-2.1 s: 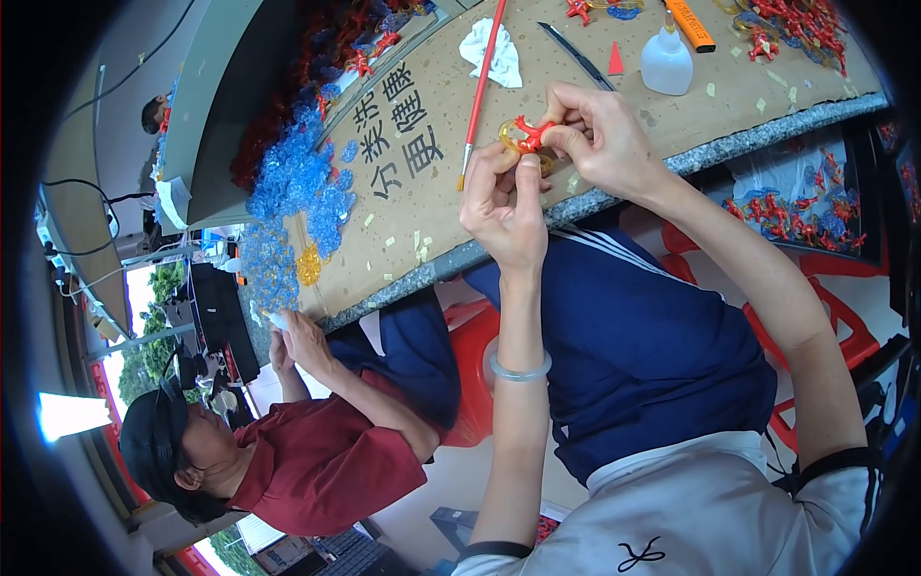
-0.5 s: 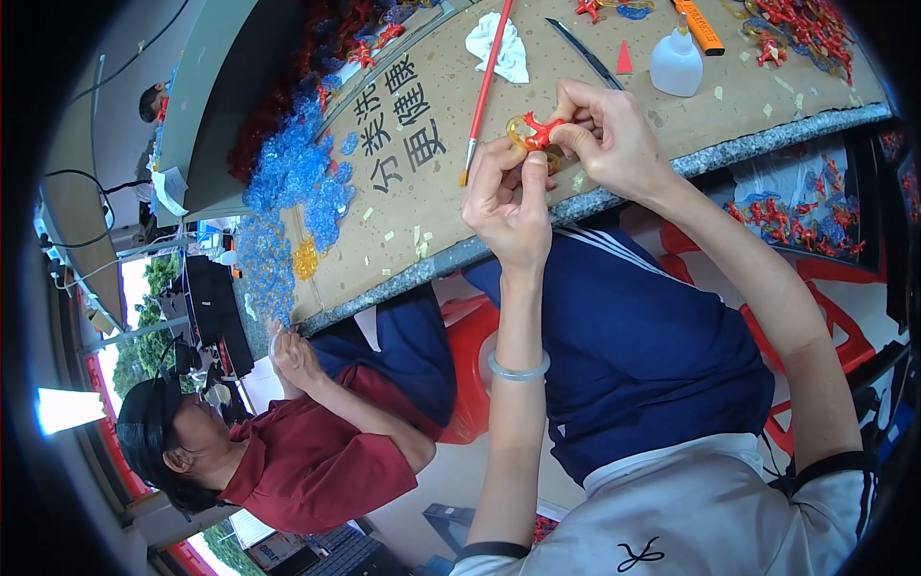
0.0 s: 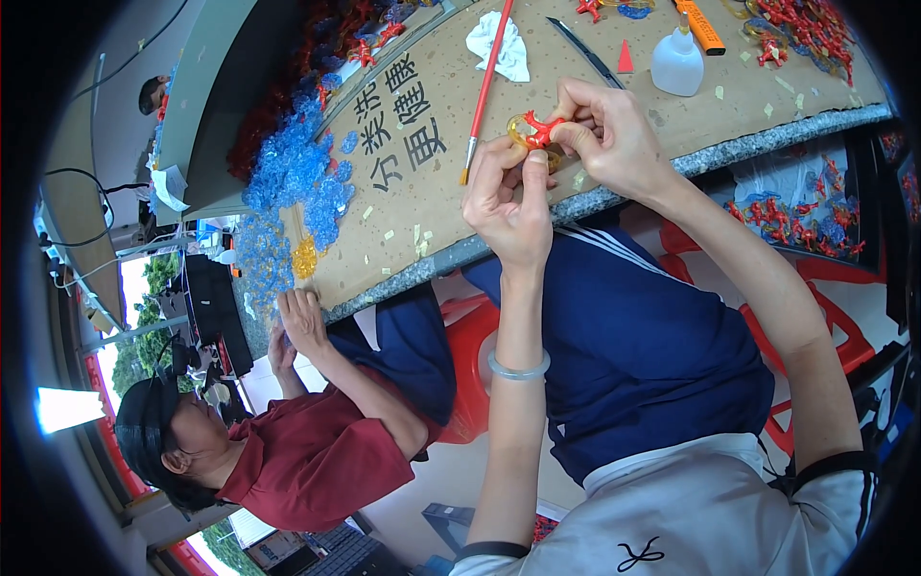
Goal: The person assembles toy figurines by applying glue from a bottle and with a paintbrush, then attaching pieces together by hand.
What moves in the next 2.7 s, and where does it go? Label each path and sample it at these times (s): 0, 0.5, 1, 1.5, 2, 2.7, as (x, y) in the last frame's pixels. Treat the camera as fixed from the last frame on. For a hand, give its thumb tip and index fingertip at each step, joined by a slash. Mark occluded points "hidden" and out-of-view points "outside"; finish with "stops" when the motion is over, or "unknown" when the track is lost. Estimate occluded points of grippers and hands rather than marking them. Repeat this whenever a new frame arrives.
red toy figurine with translucent yellow piece: (537, 134) (536, 133) (536, 134) (535, 133) (536, 132) (612, 326)
left hand: (534, 151)/(528, 148) (534, 150)/(528, 147) (534, 152)/(528, 148) (535, 152)/(529, 148) (534, 151)/(529, 153) (607, 335)/(604, 334)
right hand: (557, 130)/(567, 131) (557, 130)/(565, 130) (558, 130)/(567, 132) (558, 131)/(566, 131) (554, 129)/(566, 130) (623, 315)/(645, 320)

